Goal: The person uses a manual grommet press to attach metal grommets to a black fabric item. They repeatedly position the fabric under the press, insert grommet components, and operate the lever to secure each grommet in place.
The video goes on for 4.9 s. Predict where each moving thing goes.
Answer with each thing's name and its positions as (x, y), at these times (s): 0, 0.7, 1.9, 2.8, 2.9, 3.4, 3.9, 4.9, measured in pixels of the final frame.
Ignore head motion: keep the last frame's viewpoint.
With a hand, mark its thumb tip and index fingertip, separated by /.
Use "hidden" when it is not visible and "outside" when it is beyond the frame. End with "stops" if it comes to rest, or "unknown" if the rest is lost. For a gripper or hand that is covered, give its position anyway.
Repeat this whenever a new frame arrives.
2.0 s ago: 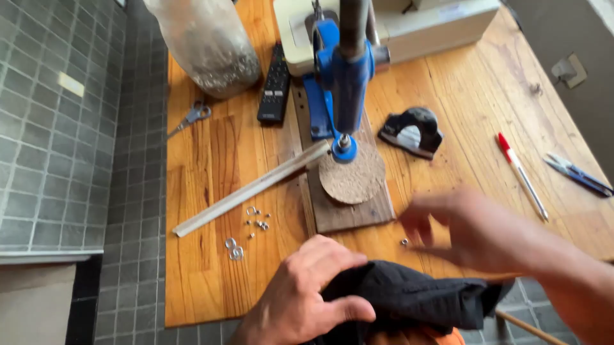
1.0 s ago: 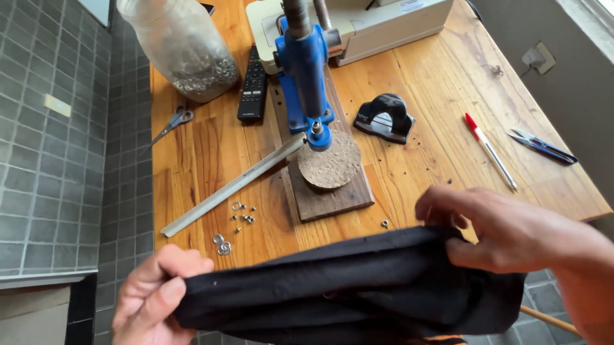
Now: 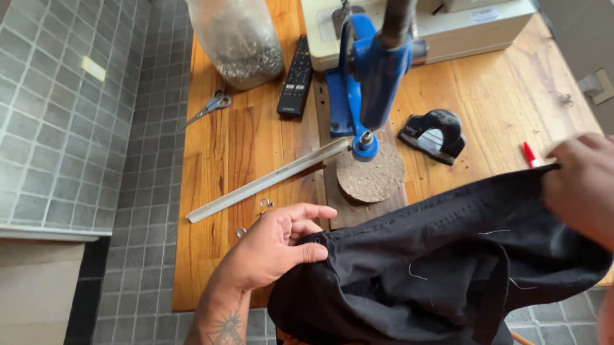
black fabric garment: (432, 264) (410, 239) (391, 218) (391, 221) (390, 224) (390, 226) (389, 220) (391, 217)
left hand: (328, 255)/(336, 215) (367, 163)/(366, 157) (357, 124)/(359, 129) (363, 125)/(358, 132) (363, 127)/(359, 133) (358, 128)/(357, 126) (363, 125)/(352, 135) (364, 123)/(351, 135)
right hand: (557, 172)/(547, 157) (388, 170)/(388, 181) (357, 116)/(364, 129) (357, 118)/(364, 130) (353, 122)/(364, 130) (362, 128)/(377, 137) (358, 122)/(365, 130) (359, 122)/(365, 131)

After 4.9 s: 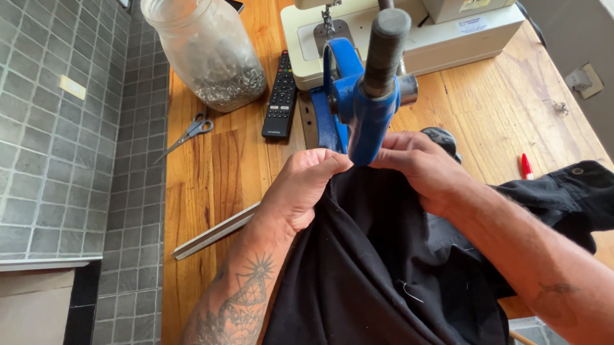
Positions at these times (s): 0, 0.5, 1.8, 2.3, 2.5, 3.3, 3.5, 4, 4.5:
black fabric garment: (393, 261) (395, 262) (401, 262) (404, 262) (408, 264) (409, 280) (409, 279) (413, 280) (416, 279)
left hand: (358, 157)/(345, 169) (351, 157)/(351, 164) (352, 159)/(350, 163) (356, 172)/(358, 163) (366, 180)/(367, 172) (362, 208)/(354, 212) (358, 205)/(353, 215) (362, 207)/(359, 219) (366, 213)/(359, 225)
right hand: (352, 157)/(359, 166) (357, 159)/(367, 168) (362, 160)/(370, 166) (364, 171)/(370, 159) (370, 181)/(374, 171) (374, 211)/(367, 214) (371, 209)/(368, 216) (374, 207)/(374, 216) (369, 210)/(373, 219)

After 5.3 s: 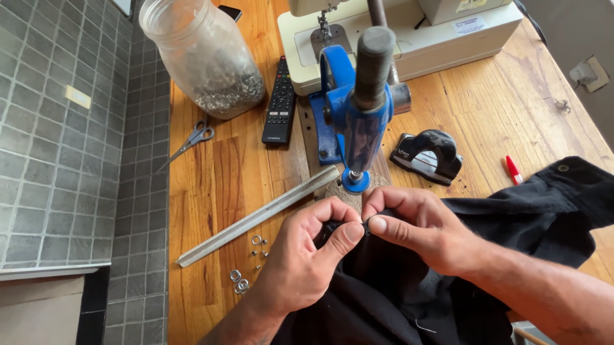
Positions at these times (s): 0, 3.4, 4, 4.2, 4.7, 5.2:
black fabric garment: (413, 286) (434, 277) (455, 266) stops
blue thread snips: hidden (473, 288) (420, 300) (414, 300) (409, 296) (415, 299)
left hand: (361, 223)/(357, 234) (358, 281)/(361, 262) (366, 284)/(367, 269) (368, 284)/(368, 268) (368, 281)/(369, 265) (365, 280)/(367, 265)
right hand: (373, 221)/(370, 229) (489, 326)/(471, 283) (410, 300)/(420, 263) (406, 299)/(415, 261) (400, 294)/(410, 260) (410, 299)/(411, 260)

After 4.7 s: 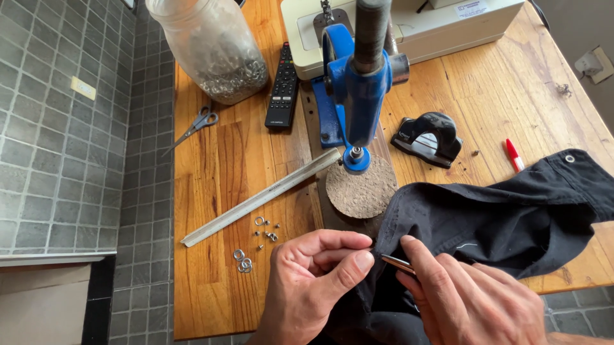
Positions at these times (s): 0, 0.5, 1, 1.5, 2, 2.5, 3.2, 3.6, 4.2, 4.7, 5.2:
black fabric garment: (451, 241) (450, 242) (451, 241) (454, 239) (455, 229) (476, 271) (458, 268) (442, 259) (435, 275) (426, 265) (404, 237)
blue thread snips: (409, 268) (414, 271) (405, 267) (400, 260) (415, 253) (503, 95) (503, 103) stops
left hand: (369, 257)/(370, 244) (366, 258)/(368, 244) (367, 259)/(369, 245) (371, 256)/(372, 241) (369, 250)/(370, 235) (388, 299)/(388, 285) (374, 277)/(376, 263) (365, 271)/(367, 258) (362, 244)/(362, 224) (339, 224)/(342, 239) (346, 152)/(344, 156)
right hand: (401, 269)/(411, 237) (410, 275)/(411, 237) (403, 286)/(397, 245) (403, 281)/(394, 245) (423, 263)/(412, 230) (492, 98)/(496, 80) (416, 143)/(409, 134) (366, 150)/(361, 148) (385, 232)/(376, 237) (389, 222)/(393, 237) (371, 150)/(370, 160)

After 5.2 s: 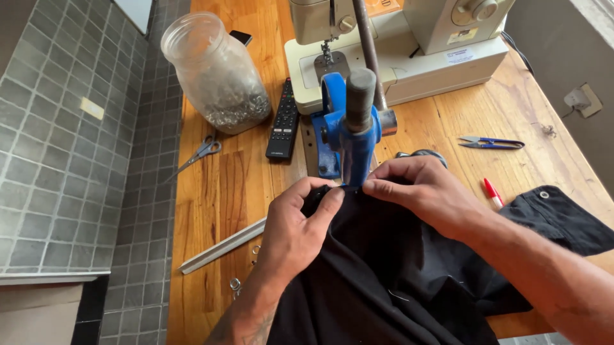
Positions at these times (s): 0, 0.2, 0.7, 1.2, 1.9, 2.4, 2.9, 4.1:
black fabric garment: (393, 273) (390, 268) (391, 266) (391, 269) (389, 275) (386, 292) stops
metal lever of the blue grommet press: (365, 29) (365, 29) (365, 29) (365, 29) (370, 36) (432, 68) (444, 245) (415, 138)
left hand: (338, 190)/(337, 192) (343, 180)/(345, 182) (343, 186)/(339, 201) (347, 183)/(337, 199) (345, 179)/(337, 192) (346, 180)/(338, 191) (345, 180)/(335, 196) (344, 181)/(336, 197)
right hand: (363, 187)/(362, 196) (359, 182)/(361, 189) (351, 179)/(360, 188) (356, 183)/(367, 185) (378, 9)/(353, 5) (450, 52)/(419, 44) unknown

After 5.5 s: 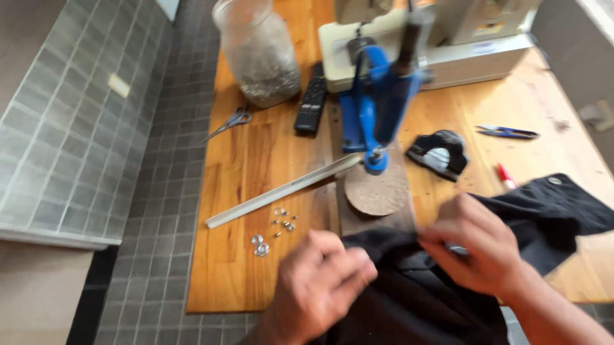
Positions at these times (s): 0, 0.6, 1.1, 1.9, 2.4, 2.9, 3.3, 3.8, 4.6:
black fabric garment: (422, 287) (380, 285) (406, 282) (415, 279) (412, 279) (412, 279) (410, 279) (412, 280) (418, 266)
small metal grommet: hidden hidden (359, 153) (380, 147) stops
left hand: (374, 268)/(364, 254) (295, 220)/(293, 212) (351, 164)/(348, 162) (380, 150)/(374, 151) (379, 152)/(374, 151) (378, 151)/(371, 152) (379, 150)/(371, 153) (374, 151)/(372, 146) (370, 188)/(379, 183)
right hand: (422, 237)/(422, 229) (400, 279)/(398, 268) (405, 278)/(400, 269) (409, 273)/(402, 264) (407, 271)/(401, 263) (407, 272)/(401, 263) (407, 272)/(400, 263) (409, 271)/(402, 263) (402, 193)/(399, 195)

